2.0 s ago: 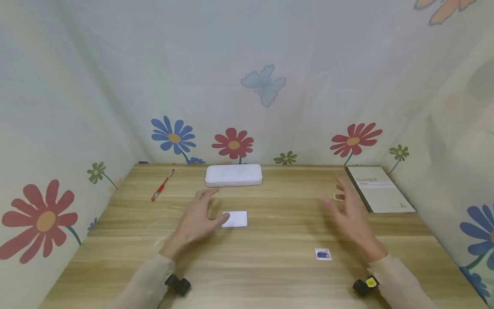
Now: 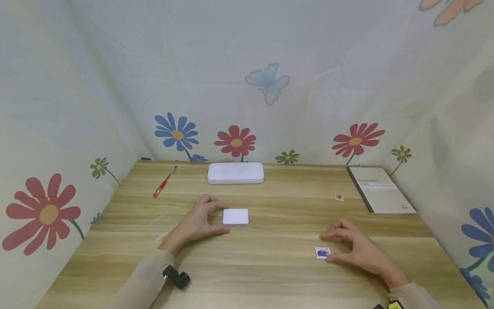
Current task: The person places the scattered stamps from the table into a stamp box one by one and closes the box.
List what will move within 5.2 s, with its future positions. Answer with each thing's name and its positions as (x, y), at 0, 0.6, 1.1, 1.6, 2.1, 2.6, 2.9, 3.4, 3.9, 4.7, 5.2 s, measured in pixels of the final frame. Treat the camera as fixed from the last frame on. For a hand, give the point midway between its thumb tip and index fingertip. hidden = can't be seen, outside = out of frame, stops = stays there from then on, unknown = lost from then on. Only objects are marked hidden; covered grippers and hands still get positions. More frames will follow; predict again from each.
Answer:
blue and white stamp: (323, 253) (324, 249) (321, 247) (323, 247) (325, 241) (330, 226) (327, 223) (319, 214) (312, 208) (291, 201) (279, 200)
right hand: (317, 245) (319, 246) (318, 246) (314, 244) (316, 237) (323, 222) (320, 219) (313, 211) (306, 204) (287, 196) (277, 195)

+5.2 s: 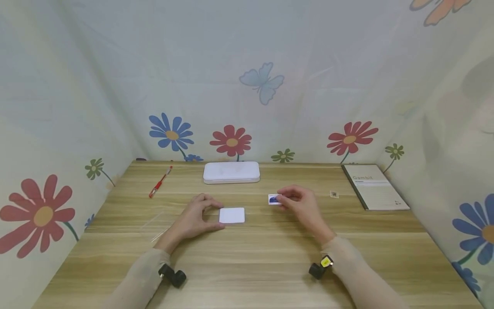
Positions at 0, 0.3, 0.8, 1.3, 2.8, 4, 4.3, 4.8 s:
blue and white stamp: (275, 199) (269, 199) (256, 200) (242, 204) (228, 214) stops
right hand: (272, 194) (266, 194) (255, 196) (240, 201) (225, 211) (226, 211) (228, 206) (240, 187)

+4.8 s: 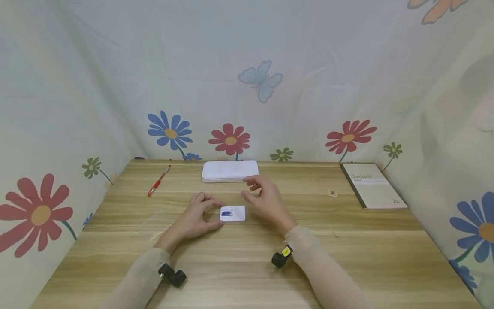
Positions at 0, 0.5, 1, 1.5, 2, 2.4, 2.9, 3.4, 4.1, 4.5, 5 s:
right hand: (239, 186) (262, 168) (285, 161) (305, 159) (320, 161) (327, 167) (328, 177) (327, 187) (325, 192) stops

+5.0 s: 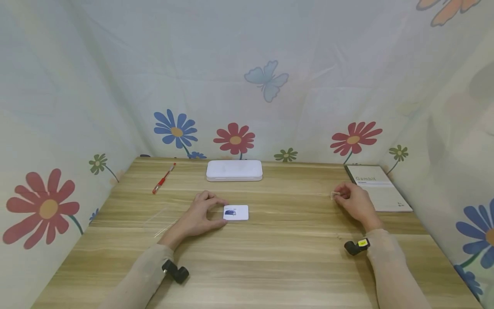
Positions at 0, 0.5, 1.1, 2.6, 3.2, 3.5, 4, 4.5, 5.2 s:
small brown stamp: (337, 195) (334, 190) (324, 184) (277, 190) (260, 200) (250, 206) (246, 209) stops
right hand: (328, 193) (328, 186) (318, 180) (273, 186) (257, 197) (247, 203) (241, 208) stops

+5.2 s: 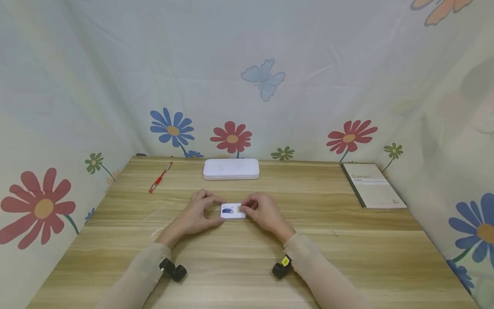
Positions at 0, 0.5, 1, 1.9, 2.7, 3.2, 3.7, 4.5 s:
left hand: (221, 210) (221, 210) (221, 209) (221, 209) (200, 193) (178, 201) (161, 210) (156, 218)

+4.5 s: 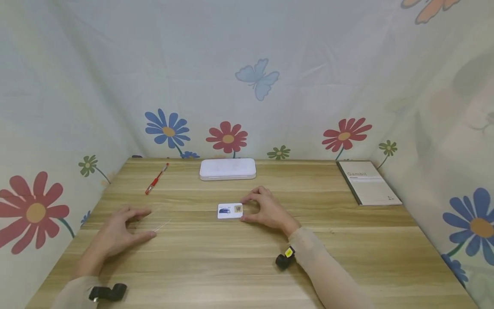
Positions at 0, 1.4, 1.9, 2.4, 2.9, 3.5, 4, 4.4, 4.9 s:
clear plastic box lid: (154, 221) (166, 212) (193, 198) (221, 201) (229, 207) stops
left hand: (152, 219) (167, 210) (197, 197) (221, 199) (226, 206) stops

